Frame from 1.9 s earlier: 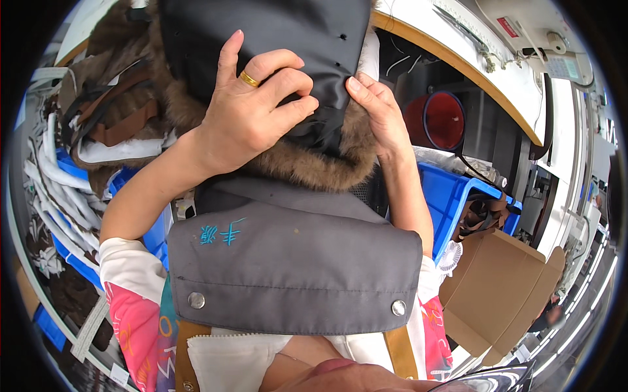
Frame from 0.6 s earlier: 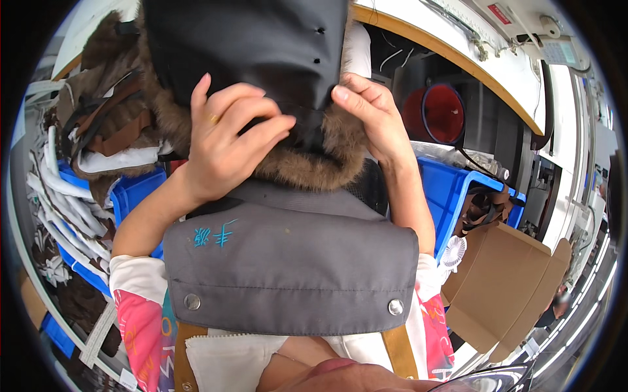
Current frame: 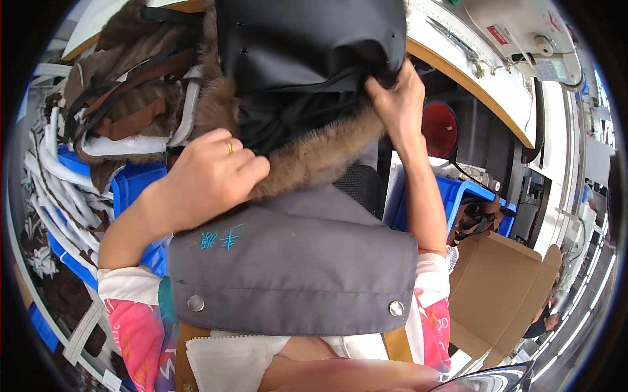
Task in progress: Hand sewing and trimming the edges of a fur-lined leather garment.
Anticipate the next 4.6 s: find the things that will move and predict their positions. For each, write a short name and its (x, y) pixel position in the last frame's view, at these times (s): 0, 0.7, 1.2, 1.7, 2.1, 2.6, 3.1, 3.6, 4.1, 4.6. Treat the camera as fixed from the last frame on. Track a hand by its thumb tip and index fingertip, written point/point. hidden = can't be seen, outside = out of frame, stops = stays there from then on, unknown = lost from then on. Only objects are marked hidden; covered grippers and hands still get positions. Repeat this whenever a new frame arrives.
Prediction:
black leather garment with brown fur trim: (304, 78) (290, 61) (322, 58) (320, 66) (316, 63) (320, 63) stops
left hand: (258, 174)/(246, 172) (342, 98)/(335, 95) (355, 114)/(357, 99) (347, 133)/(364, 108) (342, 128)/(363, 97) (348, 114)/(368, 85) (358, 100)/(357, 82) (362, 93)/(364, 90) (351, 73)/(350, 73) (363, 90)/(368, 84)
right hand: (370, 74)/(386, 61) (336, 93)/(333, 80) (397, 57)/(384, 49) (415, 51)/(383, 53) (385, 104)/(389, 103) (387, 98)/(381, 98) (393, 97)/(381, 105) (392, 100)/(388, 112) (392, 98)/(382, 106) (392, 101)/(379, 104)

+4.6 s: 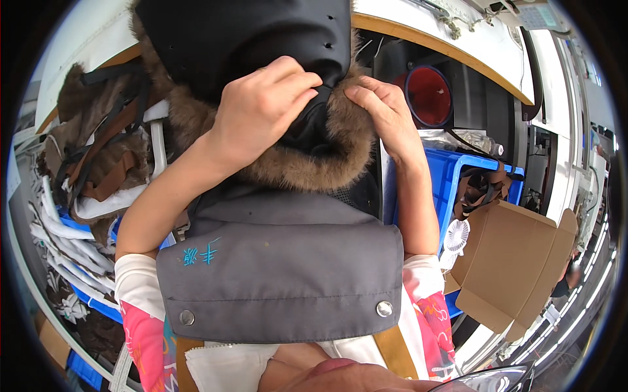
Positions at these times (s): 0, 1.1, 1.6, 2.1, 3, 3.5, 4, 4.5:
black leather garment with brown fur trim: (259, 71) (255, 71) (250, 78) stops
left hand: (311, 91)/(314, 84) (259, 332)/(283, 329) (179, 78)/(185, 75) (177, 68)/(169, 90) (257, 110)/(255, 99) (281, 105)/(281, 104) (275, 104)/(274, 96) (282, 103)/(281, 97)
right hand: (353, 92)/(341, 97) (346, 85)/(342, 77) (300, 92)/(305, 78) (319, 77)/(310, 85) (318, 85)/(306, 90) (317, 78)/(307, 88) (317, 79)/(303, 89) (322, 77)/(309, 89)

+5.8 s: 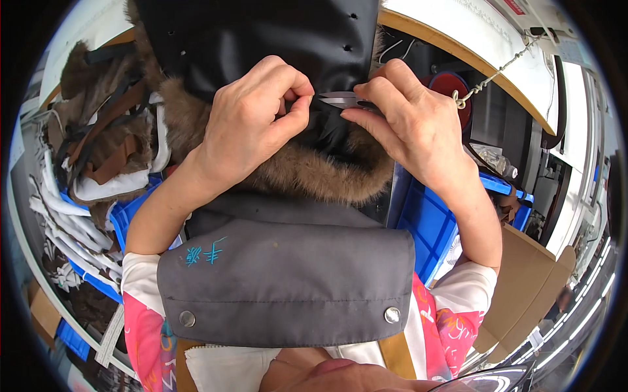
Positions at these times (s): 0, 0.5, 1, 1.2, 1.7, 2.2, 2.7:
metal thread snips on a cord: (353, 99) (350, 96) (346, 93) (384, 59) (469, 19) stops
left hand: (297, 98)/(302, 92) (300, 99)/(300, 93) (302, 96)/(301, 87) (277, 86)/(275, 80) (284, 109)/(281, 96) (232, 75)/(224, 92) (182, 93)/(182, 74)
right hand: (355, 115)/(371, 94) (348, 110)/(371, 96) (348, 105)/(367, 92) (381, 78)/(405, 58) (430, 28)/(437, 30) (368, 74)/(349, 80) (326, 106)/(326, 89)

